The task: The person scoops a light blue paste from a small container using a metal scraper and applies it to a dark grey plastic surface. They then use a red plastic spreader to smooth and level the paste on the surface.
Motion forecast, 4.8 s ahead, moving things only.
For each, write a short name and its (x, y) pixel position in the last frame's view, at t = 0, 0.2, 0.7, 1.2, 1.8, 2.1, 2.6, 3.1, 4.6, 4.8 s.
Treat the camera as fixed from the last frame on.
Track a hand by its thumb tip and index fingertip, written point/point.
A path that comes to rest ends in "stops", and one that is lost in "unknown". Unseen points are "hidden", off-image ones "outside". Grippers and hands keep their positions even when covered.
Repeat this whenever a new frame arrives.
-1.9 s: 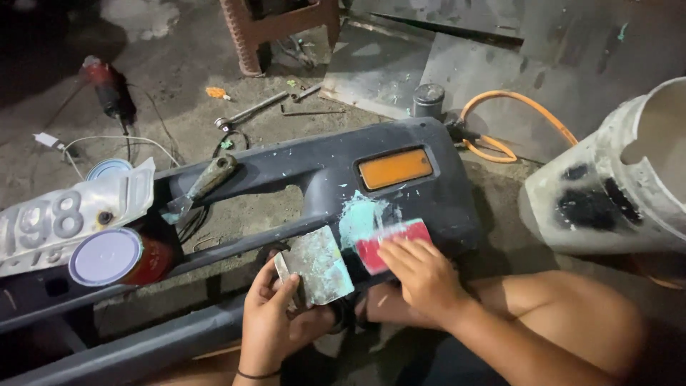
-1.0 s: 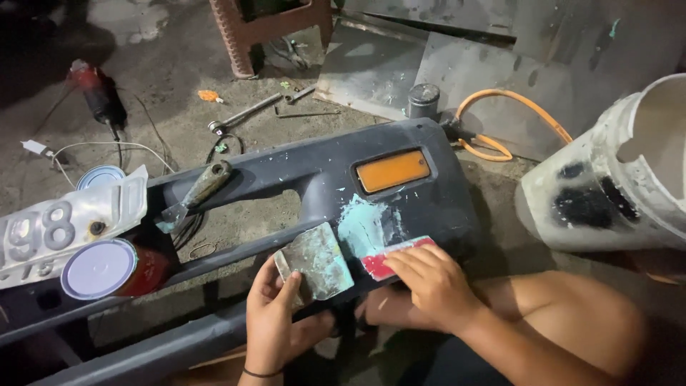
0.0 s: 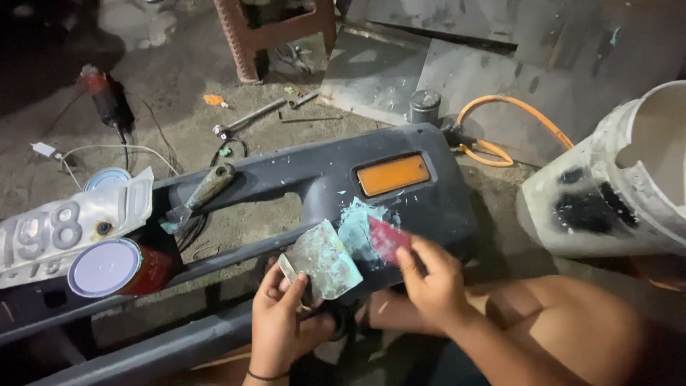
red plastic spreader: (390, 240) (378, 267) (380, 267) (381, 243) (401, 235) (388, 243) (390, 218) (403, 255) (413, 232) (388, 263)
wide metal scraper: (322, 263) (331, 264) (314, 260) (337, 278) (313, 260) (308, 279) (324, 268) (309, 268) (328, 266) (342, 267)
left hand: (303, 275)/(301, 257) (314, 275)/(313, 260) (296, 281)/(291, 265) (323, 282)/(322, 265) (298, 273)/(297, 270) (290, 294)/(289, 285) (307, 281)/(299, 263) (292, 282)/(290, 274) (310, 281)/(294, 257) (323, 281)/(317, 268)
right hand: (402, 253)/(401, 238) (385, 282)/(383, 263) (397, 277)/(387, 258) (394, 234)/(363, 214) (416, 240)/(398, 218) (400, 258)/(374, 254) (400, 226)/(377, 222) (415, 261)/(394, 257) (423, 241)/(418, 224) (395, 274)/(388, 251)

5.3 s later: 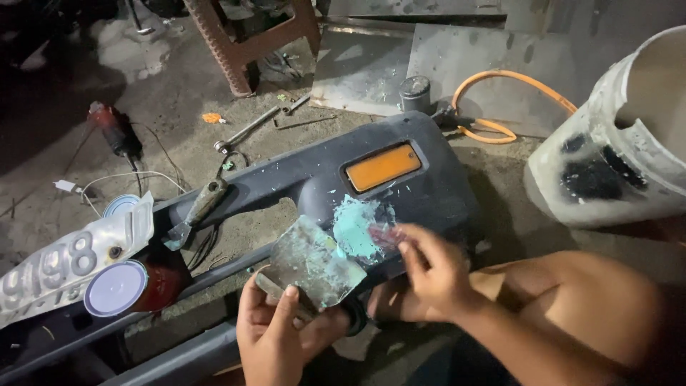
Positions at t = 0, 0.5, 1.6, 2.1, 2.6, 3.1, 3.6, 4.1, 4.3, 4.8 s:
red plastic spreader: (391, 237) (364, 236) (373, 233) (400, 247) (384, 253) (374, 219) (384, 234) (368, 259) (368, 257) (365, 227)
wide metal scraper: (311, 268) (330, 285) (301, 276) (301, 277) (305, 281) (310, 283) (322, 264) (320, 260) (318, 264) (309, 263)
left hand: (292, 285)/(283, 270) (316, 290)/(313, 274) (286, 287)/(288, 269) (285, 287)/(287, 272) (288, 290)/(288, 273) (295, 295)/(293, 276) (307, 277)/(303, 261) (304, 277)/(302, 258) (300, 281)/(299, 260) (297, 277)/(301, 266)
right hand: (404, 250)/(401, 228) (378, 229)/(350, 204) (388, 242)/(367, 239) (400, 264)/(387, 258) (386, 270)/(365, 258) (379, 230)/(358, 225) (394, 244)/(396, 239) (389, 270)/(371, 252) (384, 269)/(366, 250) (404, 228)/(371, 224)

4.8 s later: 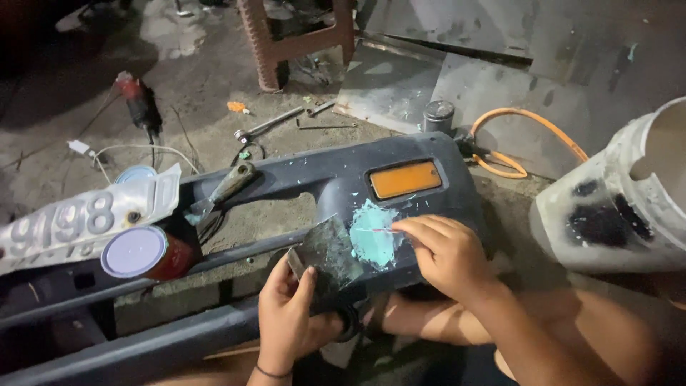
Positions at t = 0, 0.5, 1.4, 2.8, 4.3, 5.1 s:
red plastic spreader: (388, 231) (374, 259) (392, 223) (407, 242) (368, 256) (368, 204)
wide metal scraper: (325, 257) (309, 248) (318, 260) (321, 248) (329, 255) (323, 277)
left hand: (312, 268)/(316, 259) (294, 260)/(298, 261) (302, 272)/(305, 259) (304, 258)/(307, 260) (317, 268)/(319, 256) (308, 285)/(312, 273)
right hand: (426, 238)/(395, 228) (408, 251)/(378, 259) (403, 233)/(381, 223) (418, 244)/(406, 228) (378, 271)/(372, 265) (394, 198)/(366, 191)

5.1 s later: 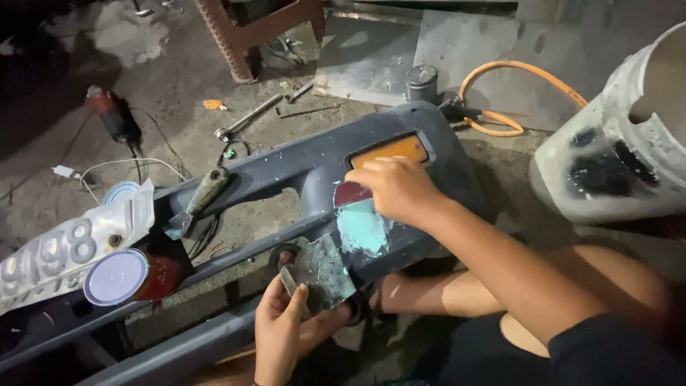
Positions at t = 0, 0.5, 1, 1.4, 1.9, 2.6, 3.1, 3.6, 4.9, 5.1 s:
red plastic spreader: (355, 193) (360, 216) (377, 214) (350, 265) (379, 233) (384, 236) (360, 264) (371, 236) (357, 249) (361, 241)
wide metal scraper: (318, 274) (313, 274) (310, 267) (302, 262) (306, 250) (342, 257) (307, 256) (302, 252) stops
left hand: (304, 285)/(307, 271) (299, 283)/(302, 267) (297, 282)/(297, 264) (291, 280)/(289, 262) (339, 304)/(285, 271) (346, 303)/(334, 276) (305, 279)/(301, 260) (284, 274)/(281, 262) (296, 271)/(295, 254) (289, 269)/(286, 252)
right hand: (380, 183)/(351, 180) (381, 200)/(350, 205) (391, 215)/(383, 201) (368, 278)/(362, 271) (394, 223)/(395, 216) (394, 230)/(387, 208) (386, 276)/(374, 277) (381, 250)/(380, 241) (378, 254)/(368, 256) (378, 243)/(370, 241)

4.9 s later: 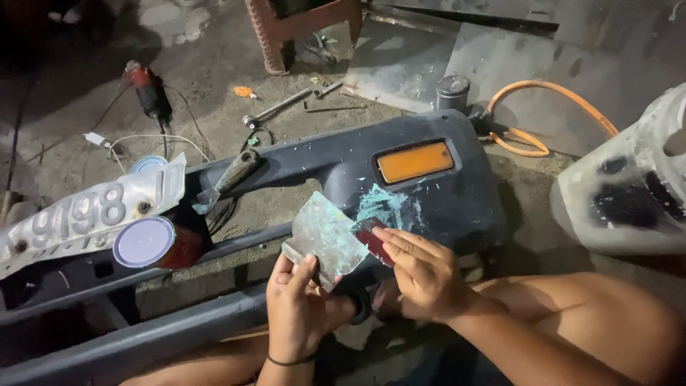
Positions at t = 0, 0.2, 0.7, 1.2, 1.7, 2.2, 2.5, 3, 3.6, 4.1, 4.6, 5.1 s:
red plastic spreader: (376, 241) (380, 236) (385, 226) (380, 242) (401, 213) (385, 241) (393, 240) (383, 246) (387, 240) (406, 230) (383, 187) (394, 233)
wide metal scraper: (325, 239) (322, 236) (340, 240) (334, 236) (322, 231) (336, 237) (317, 231) (320, 233) (328, 237) (292, 248) (320, 249) (309, 250)
left hand: (313, 256)/(312, 240) (306, 254)/(304, 237) (327, 254)/(324, 264) (324, 254)/(319, 238) (309, 249)/(308, 240) (341, 264)/(325, 270) (303, 247)/(302, 239) (308, 253)/(301, 241) (315, 254)/(316, 256) (278, 264)/(277, 254) (306, 264)/(308, 261) (293, 269)/(292, 254)
right hand: (396, 250)/(386, 249) (396, 240)/(388, 236) (421, 235)/(383, 230) (399, 247)/(390, 242) (418, 222)/(407, 211) (416, 240)/(391, 240) (429, 237)/(397, 235) (393, 249)/(389, 243) (405, 247)/(384, 247) (409, 242)/(384, 233) (412, 187)/(381, 187) (406, 230)/(391, 228)

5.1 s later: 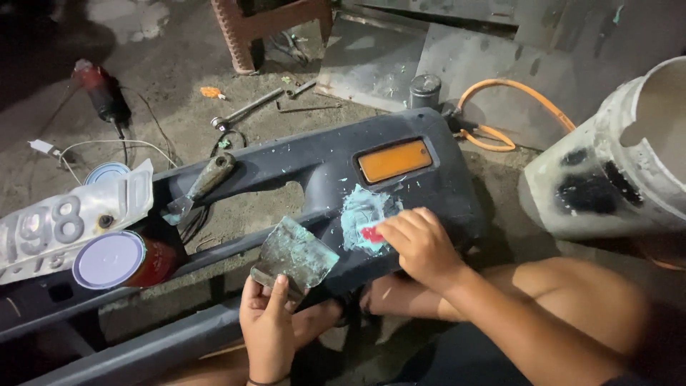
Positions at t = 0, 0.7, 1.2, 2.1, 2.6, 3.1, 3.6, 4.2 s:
red plastic spreader: (382, 233) (380, 220) (369, 211) (383, 240) (382, 244) (361, 221) (385, 232) (381, 232)
wide metal scraper: (295, 256) (299, 261) (305, 258) (327, 249) (327, 240) (331, 254) (299, 242) (308, 252)
left hand: (280, 277)/(277, 261) (283, 281)/(282, 274) (289, 276)/(290, 267) (312, 264)/(310, 244) (311, 259)/(308, 234) (317, 263)/(318, 258) (285, 259)/(287, 265) (295, 265)/(297, 266)
right hand: (394, 229)/(378, 229) (381, 226)/(366, 227) (391, 206)/(365, 211) (391, 246)/(384, 237) (392, 260)/(387, 244) (403, 224)/(365, 220) (395, 232)/(382, 235) (394, 226)/(374, 232)

